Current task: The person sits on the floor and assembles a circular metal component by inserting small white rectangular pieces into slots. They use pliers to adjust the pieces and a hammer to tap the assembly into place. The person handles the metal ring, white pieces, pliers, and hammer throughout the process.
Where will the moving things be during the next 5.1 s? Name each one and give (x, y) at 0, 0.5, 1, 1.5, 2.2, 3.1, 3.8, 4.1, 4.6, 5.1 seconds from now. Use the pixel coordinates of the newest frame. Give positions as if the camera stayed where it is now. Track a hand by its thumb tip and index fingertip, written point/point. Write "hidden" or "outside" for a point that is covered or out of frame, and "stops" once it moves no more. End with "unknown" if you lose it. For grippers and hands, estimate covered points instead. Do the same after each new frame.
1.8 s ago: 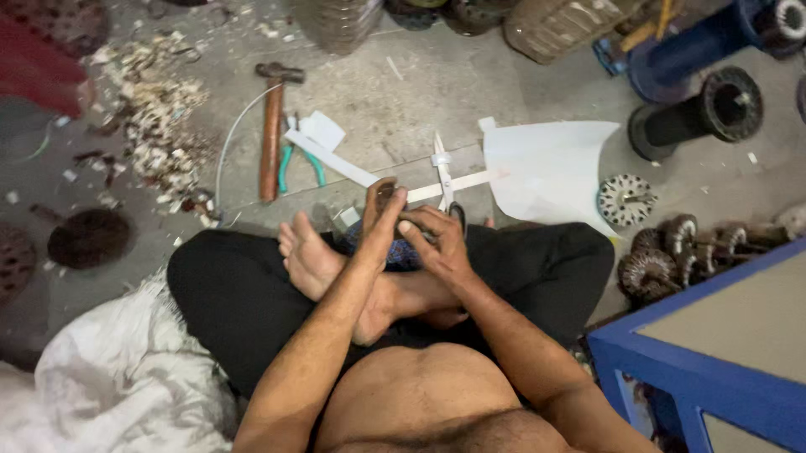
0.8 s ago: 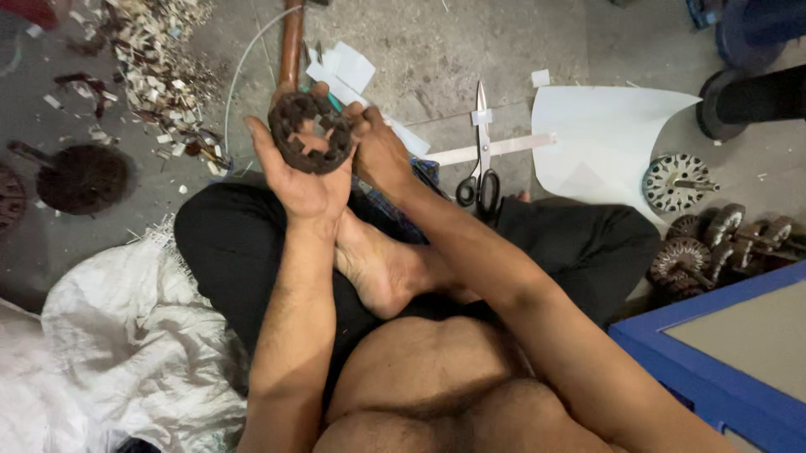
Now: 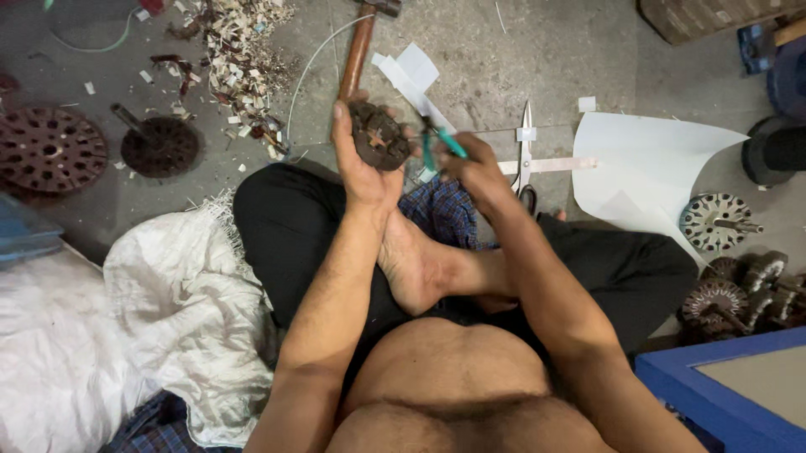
dark slotted metal ring: (378, 136) (429, 170) (441, 179) (441, 185) (445, 190) (436, 187) (470, 219) (454, 216) (419, 191) (475, 213)
teal-handled pliers: (437, 138) (516, 225) (538, 250) (542, 251) (553, 252) (558, 279) (564, 290) (532, 298) (583, 281) (554, 308)
left hand: (333, 112)/(365, 95) (388, 136)/(421, 127) (406, 146)/(429, 129) (418, 147)/(413, 128) (438, 162)/(402, 128) (444, 179)/(408, 131) (479, 249)/(432, 175) (462, 247)/(409, 168) (371, 188)/(388, 136) (438, 228)/(460, 154)
right hand: (445, 163)/(441, 154) (496, 249)/(494, 230) (503, 263)/(521, 241) (504, 262)/(530, 249) (514, 260)/(544, 254) (501, 277)/(525, 271) (510, 292)/(528, 285) (474, 294)/(490, 303) (523, 281)/(542, 256) (530, 296)/(491, 306)

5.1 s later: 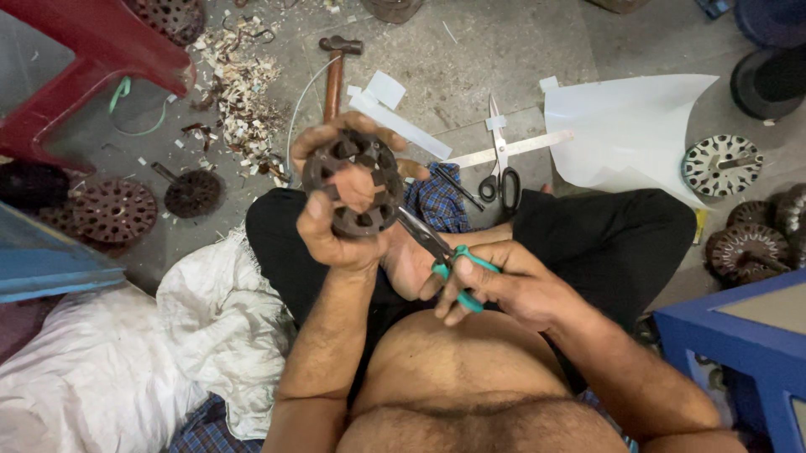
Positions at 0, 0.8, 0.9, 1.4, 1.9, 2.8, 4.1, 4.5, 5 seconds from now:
dark slotted metal ring: (354, 184) (382, 199) (383, 200) (411, 198) (431, 195) (436, 188) (427, 186) (425, 190) (429, 205)
teal-handled pliers: (446, 257) (454, 264) (454, 262) (456, 276) (475, 275) (476, 275) (477, 251) (471, 253) (470, 265)
left hand: (317, 198)/(332, 138) (352, 215)/(372, 158) (354, 215)/(380, 156) (408, 237)/(428, 141) (402, 221)/(442, 130) (446, 206)/(457, 131) (454, 207)/(421, 155) (448, 213)/(423, 159) (454, 228)/(436, 176)
right hand: (463, 263)/(438, 282) (456, 277)/(441, 292) (453, 280)/(442, 290) (439, 297)/(457, 319) (469, 292)/(468, 307) (493, 284)/(478, 303) (449, 274)/(481, 236) (457, 276)/(461, 271) (447, 304)/(468, 296)

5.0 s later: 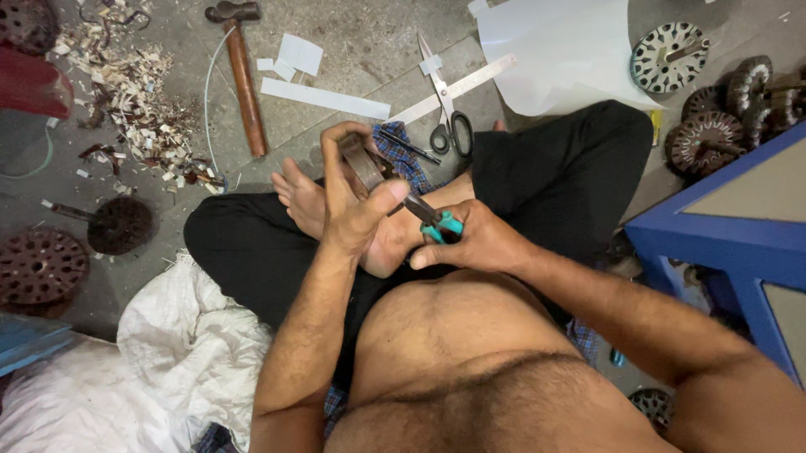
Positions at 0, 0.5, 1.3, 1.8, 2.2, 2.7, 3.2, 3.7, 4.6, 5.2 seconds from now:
dark slotted metal ring: (366, 170) (367, 179) (378, 183) (373, 193) (376, 186) (365, 175) (356, 177) (363, 174) (388, 192) (377, 182)
teal-handled pliers: (432, 219) (419, 229) (440, 228) (446, 194) (447, 198) (442, 199) (441, 203) (435, 216) (447, 244) (457, 203)
left hand: (399, 190)/(368, 134) (351, 211)/(395, 136) (392, 197)/(377, 142) (384, 204)/(373, 154) (383, 182)/(378, 146) (330, 153)/(358, 136) (406, 183)/(334, 146) (395, 194)/(352, 128) (379, 226)/(407, 145) (366, 172)/(384, 144)
right hand: (417, 265)/(438, 251) (448, 281)/(449, 282) (438, 248)/(453, 270) (451, 215)/(476, 218) (464, 201)/(461, 226) (449, 223)/(447, 203) (425, 227)/(455, 185) (423, 235)/(429, 238) (464, 292)/(462, 286) (460, 210)/(454, 223)

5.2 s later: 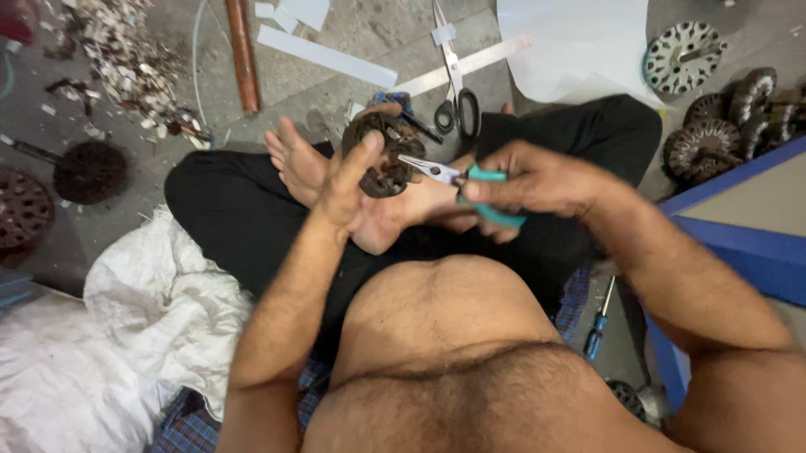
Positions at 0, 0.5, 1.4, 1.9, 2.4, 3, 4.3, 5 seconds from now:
dark slotted metal ring: (382, 155) (361, 142) (373, 139) (383, 140) (376, 164) (378, 137) (358, 104) (350, 105)
teal-handled pliers: (463, 184) (441, 187) (438, 192) (440, 195) (459, 206) (460, 189) (444, 159) (453, 140)
left hand: (372, 142)/(392, 113) (355, 134)/(351, 108) (401, 153)/(374, 89) (403, 173)/(390, 89) (353, 168)/(400, 136) (363, 136)/(375, 91) (375, 111)/(340, 65) (336, 83)/(324, 47)
right hand: (467, 191)/(458, 204) (436, 206)/(447, 200) (426, 219)/(437, 214) (434, 229)/(440, 234) (479, 211)/(468, 242) (468, 185)/(463, 219) (454, 178)/(460, 198) (451, 171)/(458, 140)

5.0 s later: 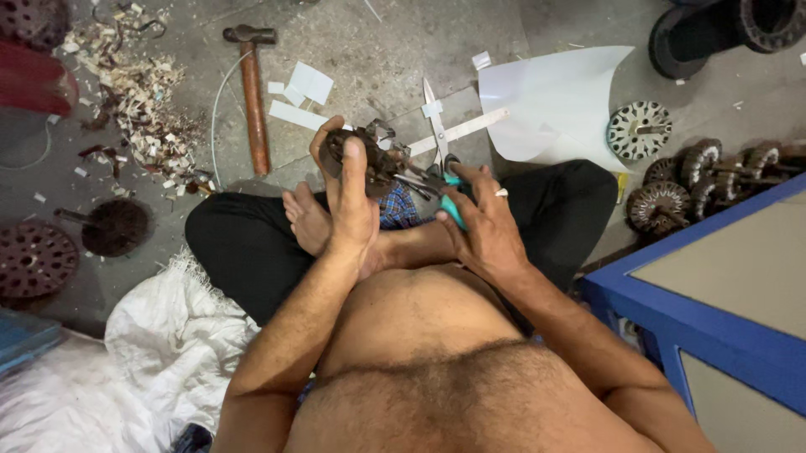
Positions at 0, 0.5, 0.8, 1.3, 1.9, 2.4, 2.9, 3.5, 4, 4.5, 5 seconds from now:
dark slotted metal ring: (356, 161) (362, 163) (366, 165) (383, 163) (387, 158) (394, 181) (384, 205) (367, 165) stops
teal-handled pliers: (442, 191) (450, 200) (435, 199) (447, 210) (438, 209) (443, 236) (467, 213) (463, 203) (446, 195) (435, 197) (435, 195)
left hand: (347, 143)/(337, 116) (385, 166)/(362, 120) (397, 155)/(362, 121) (404, 204)/(392, 129) (398, 176)/(375, 110) (389, 194)/(415, 135) (389, 171)/(409, 172) (315, 134)/(378, 131) (372, 155)/(358, 125) (406, 165)/(356, 129) (378, 162)/(359, 136)
right hand: (440, 217)/(446, 191) (447, 211)/(452, 228) (426, 218)/(445, 200) (438, 228)/(456, 242) (420, 224)/(442, 234) (451, 268)/(451, 271) (466, 232)/(475, 232) (455, 224)/(446, 220) (434, 214)/(461, 196) (435, 214)/(454, 205) (424, 217)/(446, 202)

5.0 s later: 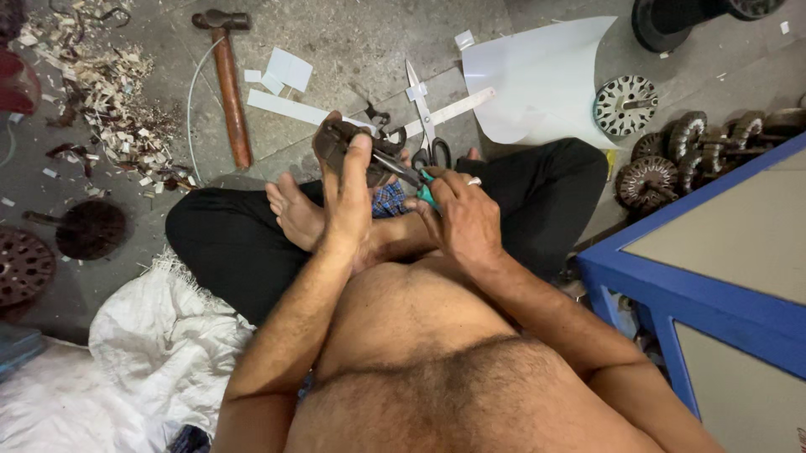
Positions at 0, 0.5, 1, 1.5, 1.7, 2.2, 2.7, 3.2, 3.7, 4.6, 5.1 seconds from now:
dark slotted metal ring: (349, 151) (363, 152) (366, 156) (380, 171) (383, 180) (372, 190) (369, 200) (375, 208) (380, 200) (372, 192) (342, 194)
teal-handled pliers: (419, 182) (433, 192) (425, 191) (433, 208) (434, 216) (452, 197) (428, 205) (419, 216) (432, 231) (453, 253) (453, 253)
dark broken plastic insert: hidden hidden hidden hidden hidden (452, 143) (415, 164) (401, 188) (403, 186) (410, 193) hidden
left hand: (358, 151)/(338, 123) (382, 181)/(352, 107) (383, 160)/(352, 115) (386, 185)/(377, 139) (390, 192)/(387, 149) (375, 184)/(372, 144) (373, 168)/(392, 155) (385, 170)/(394, 177) (389, 165)/(390, 180) (397, 179)/(393, 173) (363, 182)/(360, 164)
right hand: (410, 205)/(431, 188) (418, 207)/(435, 206) (414, 202)/(438, 210) (421, 225)/(432, 232) (425, 237)/(434, 243) (450, 208)/(451, 208) (423, 213)/(435, 230) (417, 233)/(429, 227) (435, 241)/(446, 257) (428, 180)/(418, 167) (455, 38)/outside

